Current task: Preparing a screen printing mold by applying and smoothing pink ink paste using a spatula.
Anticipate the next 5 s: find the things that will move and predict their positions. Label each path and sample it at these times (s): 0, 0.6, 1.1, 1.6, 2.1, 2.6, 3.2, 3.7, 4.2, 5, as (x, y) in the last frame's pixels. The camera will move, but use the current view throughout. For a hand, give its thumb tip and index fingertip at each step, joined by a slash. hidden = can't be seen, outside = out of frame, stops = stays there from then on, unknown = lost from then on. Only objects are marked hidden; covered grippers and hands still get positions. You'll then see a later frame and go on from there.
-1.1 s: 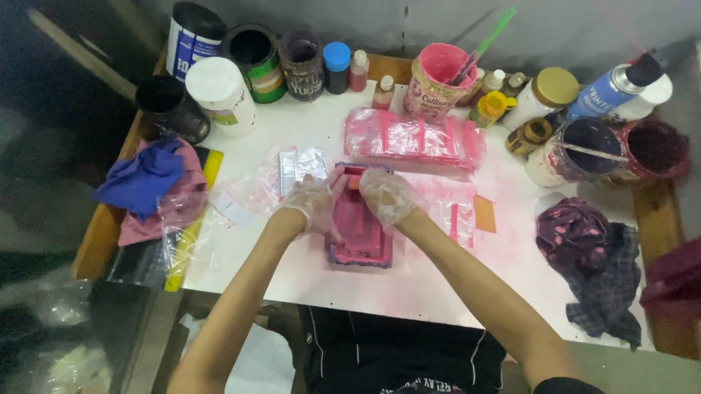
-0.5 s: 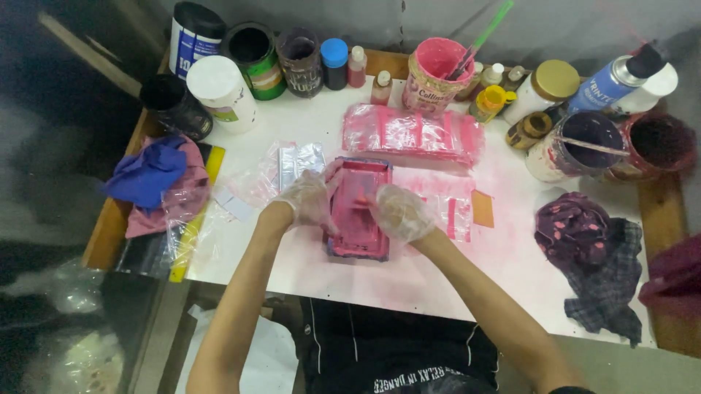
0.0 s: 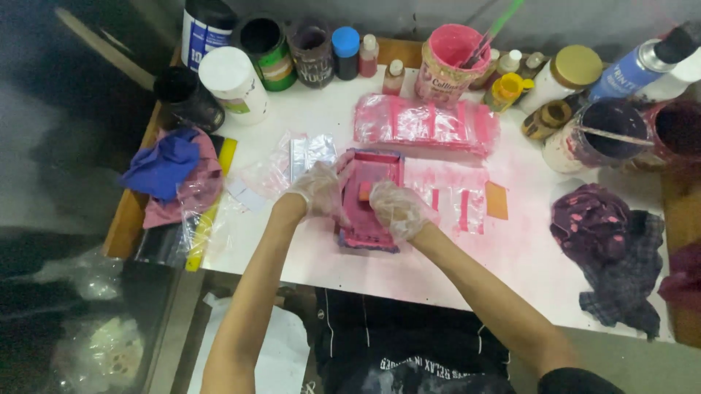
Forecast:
orange ink-stained squeegee spatula: (368, 192) (366, 166) (366, 232) (370, 165) (368, 213) (376, 163) (370, 232) (373, 173) (374, 222) (378, 156)
left hand: (355, 239)/(358, 165) (357, 240)/(359, 164) (358, 240)/(361, 168) (355, 235)/(359, 168) (355, 234)/(363, 165) (354, 233)/(361, 164) (357, 233)/(361, 163) (356, 232)/(360, 162) (356, 232)/(361, 164) (354, 225)/(355, 163)
right hand: (375, 213)/(364, 211) (374, 174)/(365, 172) (378, 232)/(371, 226) (372, 164)/(366, 158) (376, 212)/(372, 204) (379, 159)/(376, 151) (389, 213)/(388, 203) (373, 163)/(374, 153) (390, 198)/(393, 187) (433, 138)/(434, 122)

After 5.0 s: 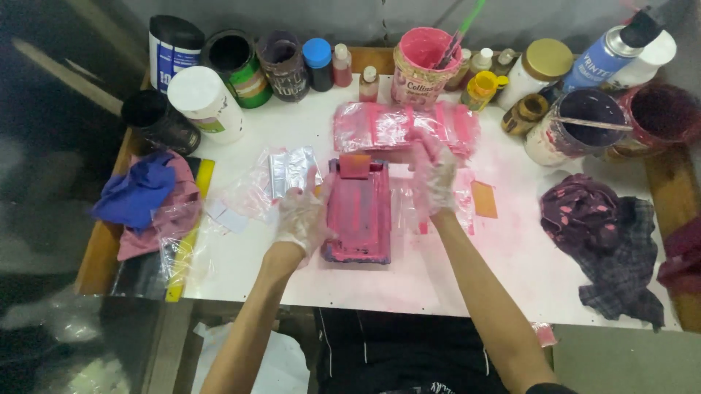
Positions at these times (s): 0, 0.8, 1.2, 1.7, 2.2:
small pink-inked screen printing frame: (358, 212) (360, 213) (349, 209) (330, 208) (437, 268)
orange ink-stained squeegee spatula: (355, 166) (355, 166) (340, 163) (330, 155) (482, 244)
left hand: (336, 240)/(331, 177) (342, 203)/(334, 204) (332, 201)/(326, 207) (323, 201)/(318, 200) (438, 237)/(423, 236)
right hand: (408, 145)/(407, 129) (404, 197)/(415, 160) (391, 193)/(405, 158) (485, 175)/(450, 143) (474, 145)/(473, 136)

